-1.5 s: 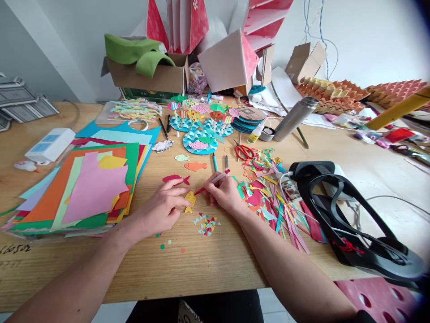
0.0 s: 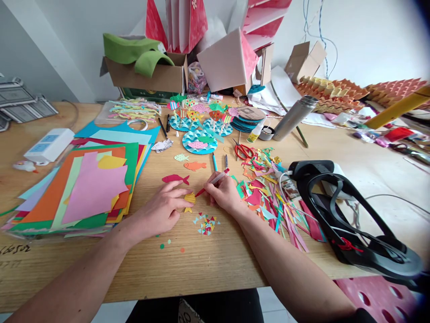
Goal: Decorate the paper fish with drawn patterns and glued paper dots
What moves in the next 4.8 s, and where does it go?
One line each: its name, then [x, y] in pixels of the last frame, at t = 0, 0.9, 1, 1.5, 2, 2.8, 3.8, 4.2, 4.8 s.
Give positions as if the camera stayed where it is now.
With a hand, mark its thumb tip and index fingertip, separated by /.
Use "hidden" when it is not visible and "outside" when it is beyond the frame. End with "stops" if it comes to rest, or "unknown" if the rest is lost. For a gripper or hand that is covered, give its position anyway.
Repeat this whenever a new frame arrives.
right hand: [205, 188]/[209, 188] [201, 185]/[206, 188] [200, 184]/[206, 188] [201, 185]/[206, 188] [203, 187]/[206, 189] [205, 188]/[207, 189] [200, 186]/[205, 188] stops

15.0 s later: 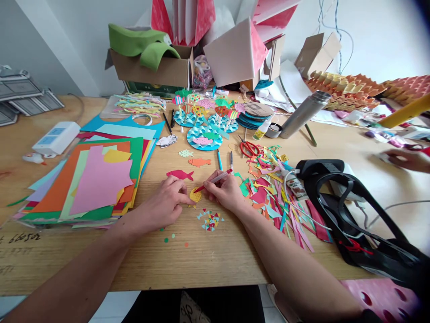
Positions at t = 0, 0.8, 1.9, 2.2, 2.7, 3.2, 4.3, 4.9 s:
right hand: [203, 183]/[209, 185] [204, 188]/[208, 187] [204, 188]/[209, 186] [204, 190]/[209, 188] [205, 190]/[209, 189] [206, 191]/[210, 189] [201, 183]/[206, 186] [201, 183]/[207, 186]

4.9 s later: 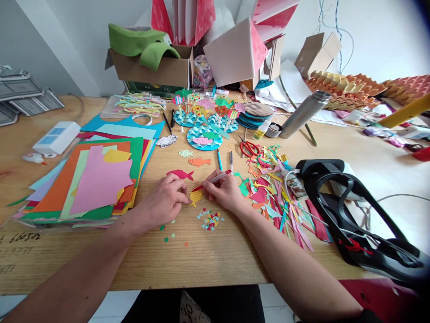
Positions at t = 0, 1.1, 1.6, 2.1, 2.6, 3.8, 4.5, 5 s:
right hand: [201, 182]/[207, 186] [202, 188]/[208, 188] [204, 191]/[208, 190] [202, 187]/[207, 187] stops

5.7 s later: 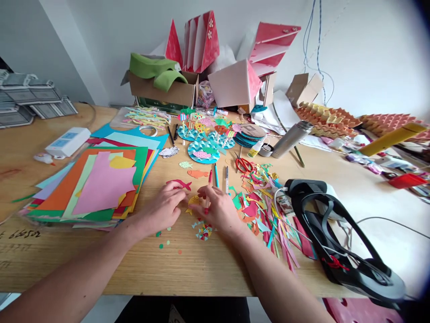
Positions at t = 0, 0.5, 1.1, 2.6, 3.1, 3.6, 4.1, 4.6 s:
left hand: [173, 205]/[187, 205] [172, 201]/[187, 199] [175, 205]/[190, 201] [180, 205]/[192, 194] [180, 203]/[191, 190] [186, 199]/[192, 186] stops
right hand: [192, 203]/[197, 196] [204, 207]/[195, 196] [208, 205]/[196, 197] [206, 207]/[201, 197] [204, 206]/[199, 196] [199, 194]/[203, 189] stops

